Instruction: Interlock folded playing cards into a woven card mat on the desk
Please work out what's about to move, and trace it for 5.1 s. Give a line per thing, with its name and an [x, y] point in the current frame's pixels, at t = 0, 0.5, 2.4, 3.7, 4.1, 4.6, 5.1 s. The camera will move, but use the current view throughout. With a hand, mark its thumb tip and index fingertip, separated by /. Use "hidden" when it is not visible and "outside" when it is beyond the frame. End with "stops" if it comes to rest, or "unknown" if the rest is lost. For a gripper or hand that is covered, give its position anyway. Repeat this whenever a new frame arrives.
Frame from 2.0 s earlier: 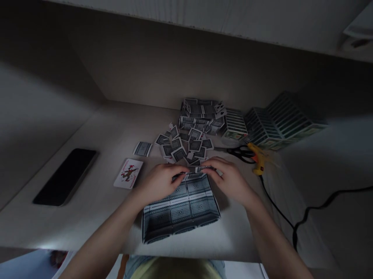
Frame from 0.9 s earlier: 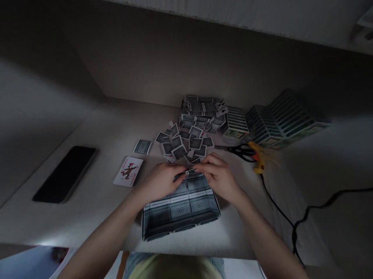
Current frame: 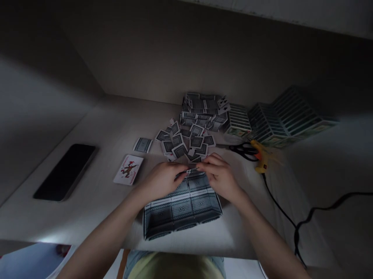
woven playing-card tray: [182, 205] [182, 205] [183, 215] stops
folded playing card: [192, 168] [192, 168] [193, 180] stops
left hand: [187, 175]/[191, 173] [187, 175]/[190, 174] [188, 182]/[190, 181] stops
right hand: [206, 169]/[193, 170] [205, 169]/[193, 171] [201, 182]/[194, 185] [204, 178]/[202, 185] [203, 182]/[202, 186] [200, 179]/[199, 179] [201, 180]/[200, 184]

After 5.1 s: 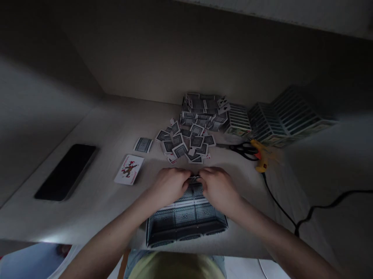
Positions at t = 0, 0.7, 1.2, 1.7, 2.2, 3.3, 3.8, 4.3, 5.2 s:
woven playing-card tray: [186, 215] [186, 215] [186, 216] [187, 215] [187, 215] [187, 216] [187, 215] [188, 214] [173, 189]
left hand: [187, 181]/[190, 181] [190, 181]/[192, 181] [189, 181]/[191, 181] [188, 182]/[192, 181] [186, 181]/[191, 180] [188, 185]/[192, 184] [190, 184]/[193, 184] [196, 181]/[198, 175] [194, 177]/[196, 172]

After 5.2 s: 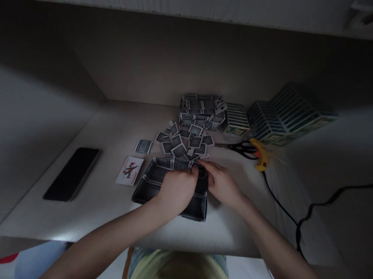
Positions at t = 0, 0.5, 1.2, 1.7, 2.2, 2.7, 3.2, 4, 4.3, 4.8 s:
woven playing-card tray: [171, 188] [170, 190] [167, 194] [167, 194] [167, 194] [167, 194] [167, 195] [165, 195] stops
left hand: [192, 177]/[194, 172] [193, 180]/[195, 176] [186, 187]/[191, 176] [191, 186]/[193, 176] [193, 180]/[193, 180] [192, 179]/[192, 178] [190, 183]/[193, 175] [190, 181]/[194, 178] [187, 184]/[190, 182] [188, 187]/[191, 186]
right hand: [209, 175]/[195, 162] [207, 176]/[194, 164] [208, 177]/[196, 168] [208, 176]/[196, 169] [209, 177]/[195, 167] [209, 177]/[195, 166] [207, 177]/[194, 167] [207, 178]/[193, 168] [205, 179]/[189, 168] [201, 181]/[187, 175]

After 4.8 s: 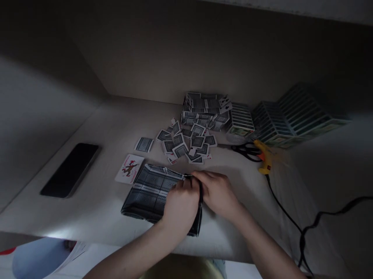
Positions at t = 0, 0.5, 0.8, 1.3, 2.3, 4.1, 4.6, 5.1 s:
woven playing-card tray: [163, 197] [163, 199] [167, 201] [165, 201] [184, 200] [197, 197] [192, 197] [180, 203]
left hand: [189, 189]/[192, 187] [185, 189]/[191, 180] [184, 180]/[185, 173] [185, 176]/[181, 176] [189, 170]/[189, 168] [179, 147]/[192, 156] [182, 165]/[186, 160] [175, 166]/[181, 151]
right hand: [203, 183]/[188, 175] [204, 182]/[189, 174] [204, 183]/[189, 175] [201, 183]/[189, 174] [210, 164]/[207, 154] unknown

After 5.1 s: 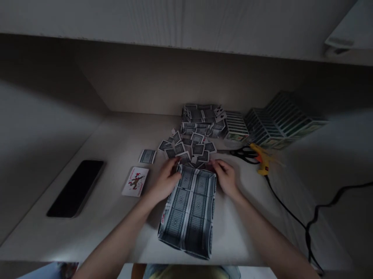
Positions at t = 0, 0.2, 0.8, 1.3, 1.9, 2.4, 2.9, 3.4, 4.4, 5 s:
woven playing-card tray: [189, 210] [194, 207] [194, 214] [195, 218] [195, 217] [199, 219] [198, 219] [197, 218] stops
folded playing card: hidden [210, 147] [211, 149] [198, 152] [212, 153] [209, 158] [203, 166] [198, 169] [195, 170] [194, 170]
left hand: [181, 174]/[185, 159] [181, 173]/[183, 160] [186, 165]/[189, 166] [188, 167]/[189, 172] [187, 168]/[187, 174] [182, 169]/[184, 174] [184, 169]/[182, 175] [184, 168]/[184, 174] [182, 167]/[181, 177] [181, 167]/[182, 176]
right hand: [214, 162]/[209, 165] [213, 156]/[210, 161] [208, 153]/[208, 147] [198, 159]/[197, 151] [216, 157]/[219, 148] [216, 158]/[213, 154] [204, 166]/[207, 162] [200, 171]/[202, 170] [197, 172]/[197, 171] [197, 174]/[197, 172]

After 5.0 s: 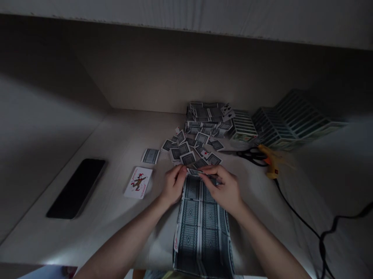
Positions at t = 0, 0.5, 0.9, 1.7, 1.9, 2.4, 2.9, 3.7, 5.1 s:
left hand: [186, 169]/[187, 178] [184, 167]/[186, 176] [185, 165]/[186, 173] [183, 161]/[198, 172] [183, 161]/[199, 172] [182, 161]/[199, 172] [182, 160]/[200, 169] [187, 161]/[198, 165] [197, 173]/[201, 174]
right hand: [203, 177]/[203, 175] [200, 175]/[199, 173] [203, 173]/[195, 169] [205, 173]/[199, 171] [205, 173]/[199, 172] [204, 174]/[199, 173] [202, 175]/[199, 176] [204, 178]/[192, 177] [217, 159]/[209, 163]

